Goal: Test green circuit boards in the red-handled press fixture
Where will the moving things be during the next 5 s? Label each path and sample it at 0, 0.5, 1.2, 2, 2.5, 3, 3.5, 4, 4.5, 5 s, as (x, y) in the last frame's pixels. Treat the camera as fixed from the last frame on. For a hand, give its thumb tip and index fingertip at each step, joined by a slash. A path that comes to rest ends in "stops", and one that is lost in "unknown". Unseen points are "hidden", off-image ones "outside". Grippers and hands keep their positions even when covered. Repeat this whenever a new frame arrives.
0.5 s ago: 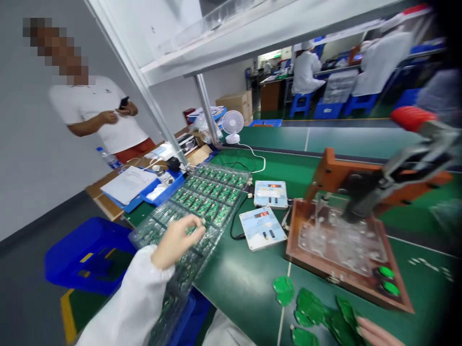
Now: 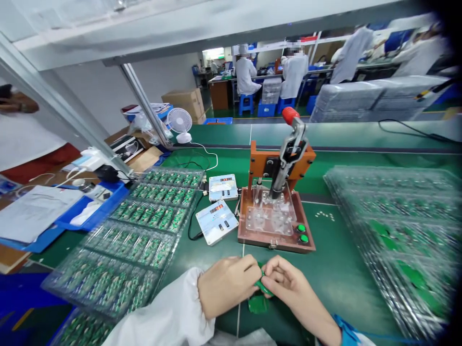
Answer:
red press handle: (290, 116) (290, 116) (290, 116) (290, 116) (290, 116) (289, 114) (325, 177) (293, 185) stops
green circuit board: hidden (244, 248) (258, 220) stops
green circuit board: (264, 283) (298, 258) (281, 222) (279, 223) (281, 226) (279, 223) stops
left hand: (256, 288)/(253, 280) (243, 246)/(252, 241) (259, 216)/(261, 209) (259, 216)/(260, 208) (255, 213)/(258, 204) (275, 265)/(276, 262) (274, 266)/(274, 264) (274, 267)/(274, 263) (235, 212)/(235, 206) (228, 225)/(228, 193)
right hand: (261, 276)/(266, 277) (297, 253)/(291, 246) (281, 216)/(277, 211) (278, 216)/(275, 211) (288, 209)/(283, 207) (296, 104)/(291, 113) (328, 182)/(310, 147) (292, 216)/(292, 206) stops

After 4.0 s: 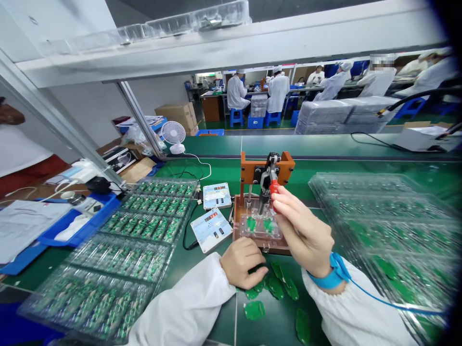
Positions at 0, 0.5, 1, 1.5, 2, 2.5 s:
left hand: (267, 270)/(267, 267) (229, 220)/(229, 213) (223, 233)/(222, 201) (222, 233)/(220, 199) (217, 237)/(216, 202) (218, 237)/(216, 202)

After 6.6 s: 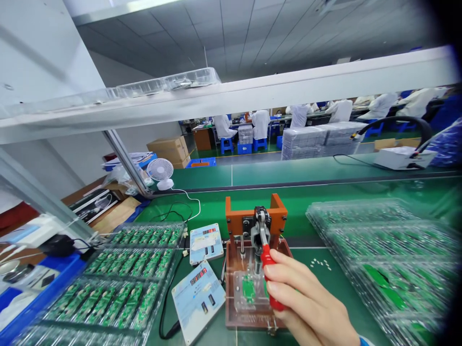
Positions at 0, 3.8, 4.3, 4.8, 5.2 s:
red press handle: (271, 274) (254, 178) stops
green circuit board: hidden (359, 238) (349, 236) hidden hidden
right hand: (280, 306)/(265, 289) (347, 227)/(347, 225) (341, 227)/(344, 224) (363, 263)/(368, 275) outside

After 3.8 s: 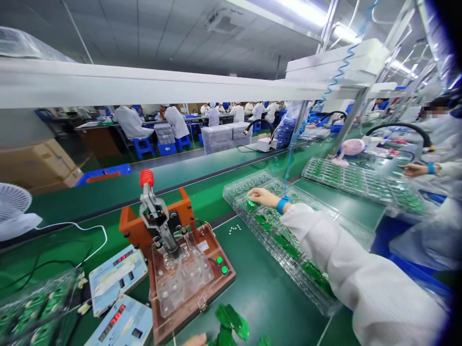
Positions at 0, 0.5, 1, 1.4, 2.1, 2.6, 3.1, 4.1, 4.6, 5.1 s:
red press handle: (147, 179) (147, 179) (147, 179) (147, 179) (147, 179) (147, 179) (147, 179) (135, 174) (143, 269) (161, 261)
green circuit board: hidden hidden hidden outside outside (173, 299) (177, 297) (169, 300) stops
green circuit board: hidden hidden hidden outside outside (198, 279) (198, 281) (192, 282) stops
right hand: (244, 197)/(244, 195) (242, 198)/(243, 195) (247, 217)/(252, 223) (246, 342)/(240, 342) outside (202, 284)/(196, 274) (200, 287)/(194, 277) (121, 154)/(118, 165) (179, 278)/(131, 297) (179, 284)/(153, 292)

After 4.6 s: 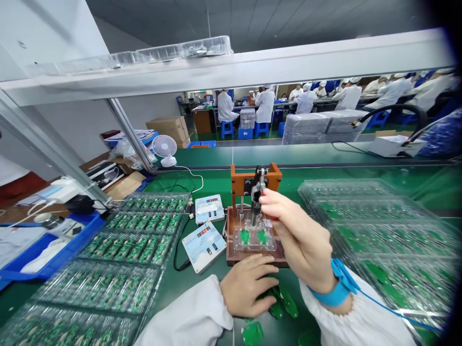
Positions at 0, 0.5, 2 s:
left hand: (278, 304)/(282, 286) (281, 301)/(283, 288) (212, 250)/(211, 212)
right hand: (274, 220)/(260, 207) (264, 228)/(263, 216) (261, 230)/(265, 214)

